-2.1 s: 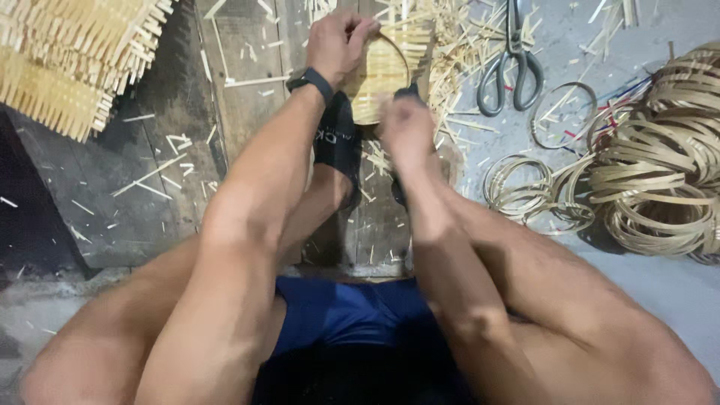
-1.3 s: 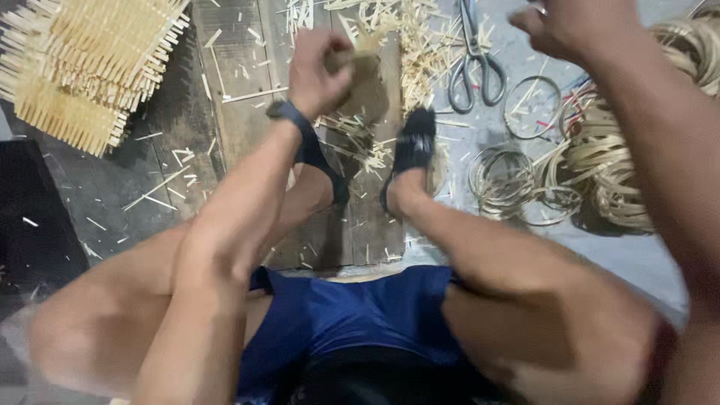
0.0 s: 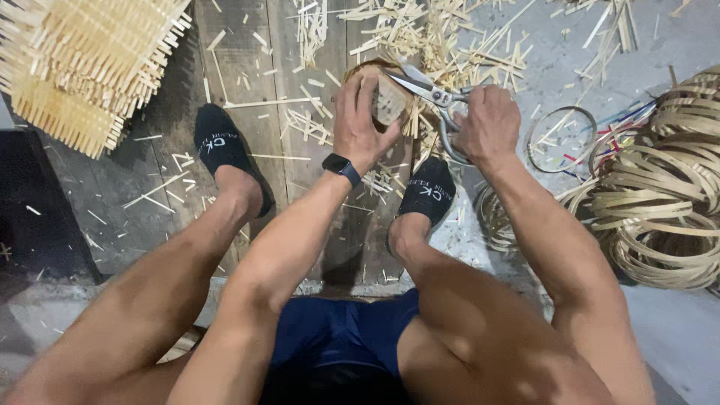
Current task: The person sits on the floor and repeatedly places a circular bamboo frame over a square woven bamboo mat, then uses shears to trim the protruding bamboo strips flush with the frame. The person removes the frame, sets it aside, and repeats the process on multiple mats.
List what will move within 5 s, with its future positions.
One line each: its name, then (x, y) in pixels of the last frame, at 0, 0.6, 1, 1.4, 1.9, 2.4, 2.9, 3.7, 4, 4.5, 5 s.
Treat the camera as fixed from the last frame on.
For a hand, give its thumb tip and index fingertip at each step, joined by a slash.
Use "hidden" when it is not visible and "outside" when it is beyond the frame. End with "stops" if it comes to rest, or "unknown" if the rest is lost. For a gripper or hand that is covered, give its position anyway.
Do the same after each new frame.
metal shears: (441, 99) (446, 93) (440, 92) (437, 86) (438, 89) (437, 88) (435, 88) (439, 92) (499, 79) (495, 74) (495, 74)
round wooden mold with block handle: (385, 101) (379, 106) (367, 96) (373, 99) (365, 100) (377, 103) (374, 102) (384, 110) (390, 117) (390, 117) (387, 122)
circular bamboo frame: (379, 98) (375, 100) (364, 93) (370, 95) (362, 94) (376, 99) (371, 99) (379, 108) (378, 109) (389, 122) (383, 122)
woven bamboo mat: (379, 70) (375, 69) (361, 68) (368, 67) (358, 66) (375, 70) (371, 69) (376, 80) hidden hidden hidden
left hand: (397, 119)/(375, 64) (379, 133)/(394, 80) (383, 118)/(372, 67) (373, 120)/(387, 79) (381, 121)/(390, 90) (391, 128)/(383, 71) (384, 125)/(397, 76) (382, 135)/(401, 89) (370, 76)/(364, 58) (390, 85)/(388, 77) (365, 122)/(370, 119)
right hand: (456, 118)/(478, 103) (454, 110)/(476, 92) (452, 110)/(475, 92) (452, 104)/(477, 87) (444, 111)/(472, 84) (456, 103)/(477, 90) (456, 104)/(476, 89) (456, 109)/(472, 91) (488, 104)/(520, 91) (413, 116)/(415, 116) (412, 129)/(413, 137)

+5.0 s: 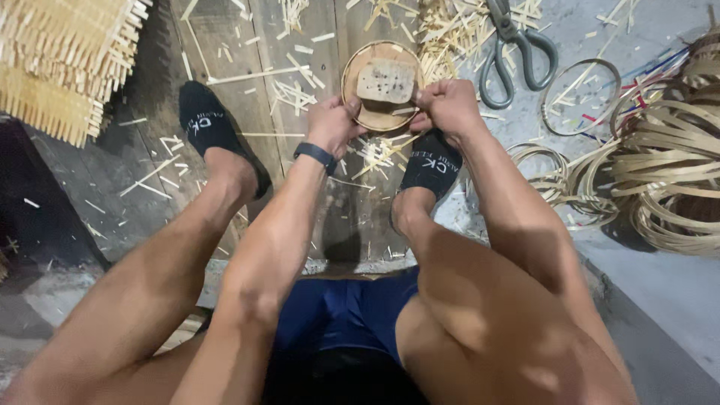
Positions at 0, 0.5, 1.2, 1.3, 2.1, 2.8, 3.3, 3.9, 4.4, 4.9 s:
round wooden mold with block handle: (384, 85) (392, 83) (432, 73) (430, 70) (347, 66) (351, 72) (351, 72) (351, 72) hidden hidden
circular bamboo frame: (382, 87) (385, 67) outside hidden hidden hidden hidden hidden hidden hidden
woven bamboo mat: hidden (382, 62) outside hidden hidden hidden hidden hidden hidden hidden
woven bamboo mat: (70, 36) (70, 36) (70, 36) (70, 36) outside outside (278, 4) outside (355, 68) (339, 82)
left hand: (362, 88)/(368, 84) (379, 55)/(368, 48) outside outside (117, 1)/outside (248, 67)/(240, 55) (238, 5)/(228, 8) (218, 5)/outside (317, 71)/(300, 51) (288, 85)/(255, 61)
right hand: (415, 93)/(416, 102) (415, 73)/(419, 80) (485, 69)/(437, 77) (479, 64)/(430, 72) (393, 80)/(386, 93) (424, 62)/(408, 72) (423, 71)/(410, 81) (446, 44)/(416, 49) (390, 66)/(397, 52) (515, 83)/(526, 74)

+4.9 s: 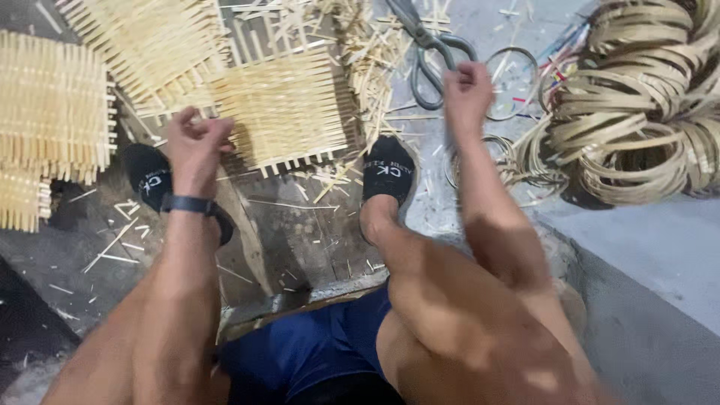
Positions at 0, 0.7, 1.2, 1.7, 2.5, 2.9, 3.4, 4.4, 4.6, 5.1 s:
circular bamboo frame: (510, 83) (422, 96) (339, 107) (280, 94) (281, 91) (285, 93) (289, 101) (293, 133) (293, 126) (296, 112)
woven bamboo mat: (281, 109) (277, 91) (277, 91) (277, 91) (277, 91) (277, 91) (277, 91) (277, 91) (277, 91) (295, 111)
left hand: (230, 121)/(194, 106) (380, 27)/(383, 14) (168, 1)/(272, 41) (181, 43)/(201, 77) (234, 93)/(230, 87) (244, 95)/(234, 91) (248, 100)/(241, 94) (274, 72)/(276, 68) (275, 62)/(274, 63) (287, 49)/(280, 56)
right hand: (443, 77)/(451, 67) (301, 91)/(286, 69) (211, 76)/(207, 70) (308, 21)/(307, 53) (314, 68)/(315, 60) (320, 72)/(323, 63) (322, 77)/(319, 72) (292, 157)/(298, 157) (301, 147)/(304, 156) (307, 66)/(331, 92)

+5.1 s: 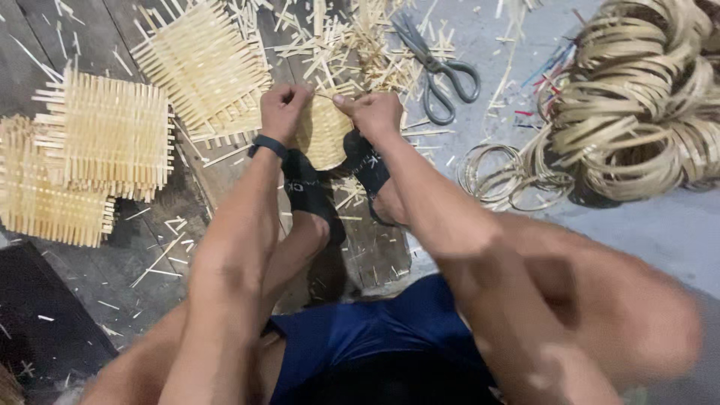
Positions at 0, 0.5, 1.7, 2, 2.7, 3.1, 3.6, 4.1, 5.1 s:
metal shears: (434, 68) (434, 68) (404, 127) (411, 114) (402, 93) (404, 94) (404, 87) (394, 89) (399, 91)
round wooden mold with block handle: hidden (331, 107) (344, 104) (344, 101) (349, 100) (349, 101) (356, 103) (356, 108) (343, 104)
circular bamboo frame: (326, 129) (331, 106) (343, 99) (343, 99) (348, 100) (345, 99) (348, 101) (346, 104) (337, 105)
woven bamboo mat: (325, 129) hidden (345, 72) (345, 70) (345, 72) (340, 73) (337, 76) stops
left hand: (320, 78)/(312, 84) (338, 151)/(358, 140) (365, 104)/(311, 87) (370, 95)/(311, 85) (373, 104)/(321, 69) (371, 106)/(322, 76) (360, 124)/(346, 72) (351, 136)/(361, 96) (358, 121)/(322, 75)
right hand: (334, 91)/(355, 113) (466, 82)/(476, 73) (402, 149)/(420, 136) (412, 129)/(427, 112) (417, 107)/(429, 93) (418, 110)/(432, 98) (415, 103)/(435, 82) (421, 101)/(434, 89) (412, 101)/(427, 85)

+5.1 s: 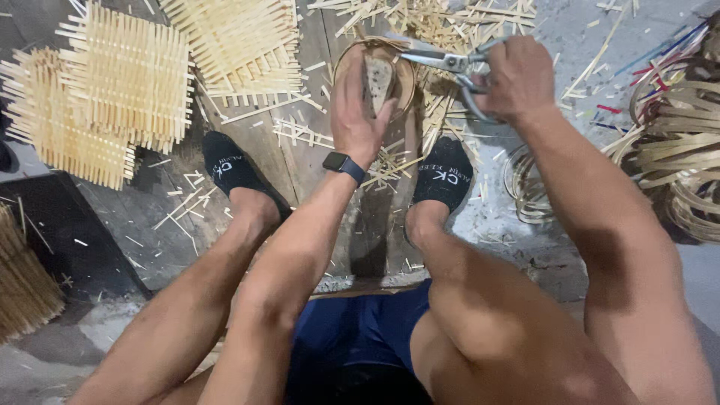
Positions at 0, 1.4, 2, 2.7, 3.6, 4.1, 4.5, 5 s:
metal shears: (457, 64) (510, 46) (508, 28) stops
round wooden mold with block handle: (379, 80) (386, 96) (386, 96) (363, 81) (392, 89) (398, 78) (364, 85) (364, 85)
circular bamboo frame: (376, 77) (380, 92) (390, 92) (374, 81) (355, 78) hidden hidden hidden
woven bamboo mat: (376, 45) hidden hidden hidden (359, 77) hidden hidden hidden
woven bamboo mat: (129, 79) (129, 79) (129, 79) (129, 79) (129, 79) (129, 79) (129, 79) (105, 59)
left hand: (398, 98)/(362, 38) (364, 38)/(361, 39) (376, 42)/(376, 45) (365, 100)/(355, 77) (330, 34)/(342, 52) (336, 28)/(335, 22) (339, 56)/(330, 44) (193, 43)/(108, 7)
right hand: (472, 77)/(495, 60) (493, 79)/(525, 50) (424, 82)/(424, 90) (406, 99)/(407, 106) (426, 81)/(408, 80) (437, 82)/(409, 76) (397, 85)/(392, 85) (402, 96)/(399, 103)

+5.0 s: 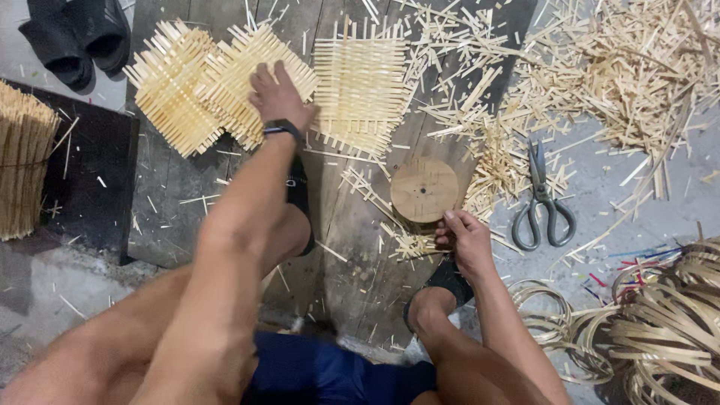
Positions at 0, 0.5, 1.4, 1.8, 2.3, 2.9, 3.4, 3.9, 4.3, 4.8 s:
woven bamboo mat: (257, 85) (226, 45) (434, 203) (435, 218) stops
circular bamboo frame: hidden hidden hidden hidden (573, 277) (619, 239) (443, 294) (461, 207) (443, 214) (430, 205)
small bunch of bamboo rings: hidden hidden hidden hidden (563, 284) (591, 263) stops
left hand: (317, 103)/(278, 54) (227, 37)/(225, 29) (399, 186)/(395, 179) (378, 190)/(371, 173) (350, 156)/(336, 132) (493, 185)/(518, 191) (492, 163)/(482, 230) (429, 142)/(456, 178) (434, 153)/(415, 172) (409, 168)/(407, 159)
right hand: (449, 211)/(443, 215) (457, 212)/(447, 214) (448, 209)/(457, 213) (514, 250)/(520, 246) (602, 295)/(609, 301) (601, 276)/(648, 261) (478, 259)/(478, 256) (481, 204)/(492, 184) (511, 190)/(500, 220) (467, 198)/(475, 194)

